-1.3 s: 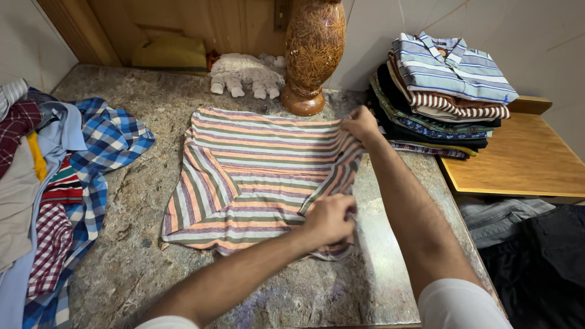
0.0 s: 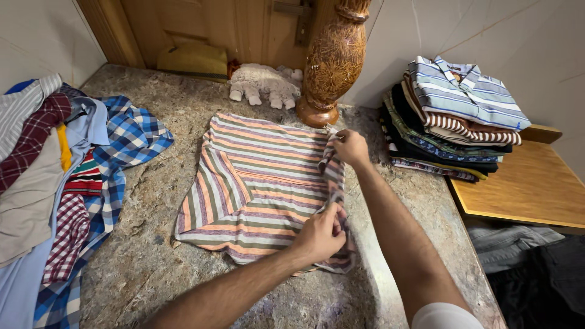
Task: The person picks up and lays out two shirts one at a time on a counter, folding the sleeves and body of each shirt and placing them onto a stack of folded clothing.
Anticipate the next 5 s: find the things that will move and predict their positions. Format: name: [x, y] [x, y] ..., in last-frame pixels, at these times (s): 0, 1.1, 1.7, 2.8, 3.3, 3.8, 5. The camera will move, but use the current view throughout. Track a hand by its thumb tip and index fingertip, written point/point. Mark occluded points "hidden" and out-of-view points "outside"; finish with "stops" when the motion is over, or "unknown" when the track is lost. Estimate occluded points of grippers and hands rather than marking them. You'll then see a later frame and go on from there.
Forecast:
peach, green and purple striped shirt: [267, 187] [277, 191] [277, 194] [290, 194] [290, 200] [293, 200] [297, 177]
left hand: [342, 233]/[341, 217] [303, 220]/[299, 210] [207, 215]/[186, 207] [248, 219]/[248, 196] [214, 227]/[243, 213] [223, 238]/[250, 225] [249, 172]/[238, 158]
right hand: [335, 142]/[340, 135] [303, 156]/[315, 139] [194, 146]/[207, 122] [229, 151]/[236, 130] [348, 192]/[330, 176] [345, 249]/[331, 236] [354, 193]/[358, 184]

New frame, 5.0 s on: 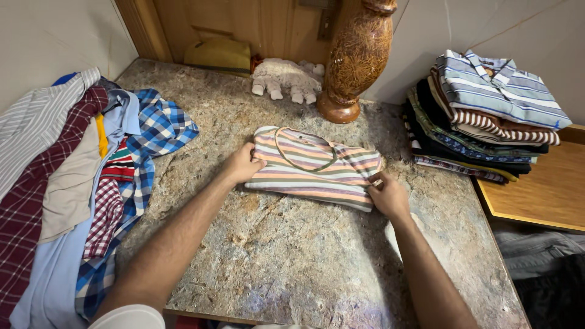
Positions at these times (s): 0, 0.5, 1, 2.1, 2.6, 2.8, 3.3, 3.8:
peach, green and purple striped shirt: [313, 170] [307, 167] [310, 165] [315, 170] [314, 173] [321, 174] [420, 119] [540, 57]
left hand: [265, 163]/[255, 149] [264, 157]/[251, 139] [262, 156]/[248, 139] [267, 156]/[253, 156] [268, 158]/[260, 142] [275, 163]/[282, 151] [363, 119]/[361, 83] [488, 52]/[478, 22]
right hand: [370, 188]/[373, 180] [363, 161]/[365, 158] [370, 159]/[377, 150] [364, 180]/[379, 184] [366, 186]/[381, 160] [375, 188]/[370, 166] [492, 142]/[499, 108] outside

